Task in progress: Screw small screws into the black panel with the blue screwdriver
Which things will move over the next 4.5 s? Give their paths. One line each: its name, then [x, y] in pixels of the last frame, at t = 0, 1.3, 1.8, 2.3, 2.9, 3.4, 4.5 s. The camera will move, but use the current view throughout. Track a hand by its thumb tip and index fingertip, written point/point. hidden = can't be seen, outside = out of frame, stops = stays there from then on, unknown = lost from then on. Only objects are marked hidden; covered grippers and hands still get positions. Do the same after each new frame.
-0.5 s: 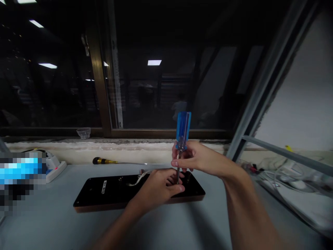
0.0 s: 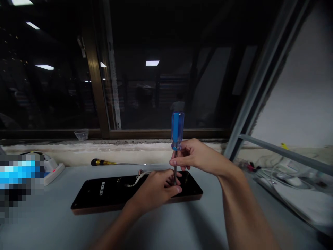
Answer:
blue-handled screwdriver: [176, 142] [224, 120] [252, 115] [279, 111] [291, 114] [262, 117] [239, 114]
small screw: hidden hidden hidden hidden [144, 138] [143, 144] [157, 161]
left hand: [179, 188]/[182, 185] [70, 248]/[75, 243] unknown
right hand: [167, 164]/[175, 164] [214, 120]/[197, 129] [233, 115]/[212, 127] [262, 109]/[231, 126] [302, 91]/[267, 113] [263, 109]/[229, 121] [209, 124]/[200, 135]

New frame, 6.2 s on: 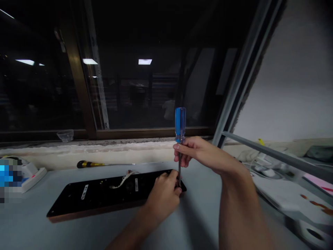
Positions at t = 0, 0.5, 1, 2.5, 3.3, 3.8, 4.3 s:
blue-handled screwdriver: [180, 139] [183, 142] [186, 141] [204, 130] [199, 123] [196, 124] [189, 116]
left hand: [178, 190]/[182, 184] [173, 193]/[181, 187] [170, 187]/[178, 184] [176, 181]/[180, 186] [163, 176]/[171, 170] [161, 176]/[169, 161] [165, 176]/[168, 157]
right hand: [169, 148]/[175, 160] [173, 156]/[178, 163] [177, 157]/[180, 161] [191, 141]/[190, 145] [183, 134]/[179, 140] [179, 137]/[171, 142] [169, 129]/[174, 138]

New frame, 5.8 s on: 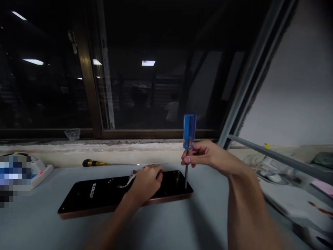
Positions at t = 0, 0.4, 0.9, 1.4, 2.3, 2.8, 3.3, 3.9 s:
blue-handled screwdriver: [188, 144] [195, 144] [193, 145] [192, 150] [195, 144] [198, 144] stops
left hand: [161, 173]/[166, 174] [163, 172]/[168, 173] [191, 183]/[189, 182] [190, 186]/[197, 182] [174, 204]/[172, 172] [174, 205]/[171, 170] [174, 206]/[172, 173] [174, 206]/[172, 174]
right hand: [182, 161]/[183, 161] [180, 163]/[185, 160] [182, 161]/[188, 160] [193, 144]/[186, 132] [197, 118]/[189, 116] [209, 111]/[197, 116] [207, 110]/[198, 119] [212, 106]/[197, 119]

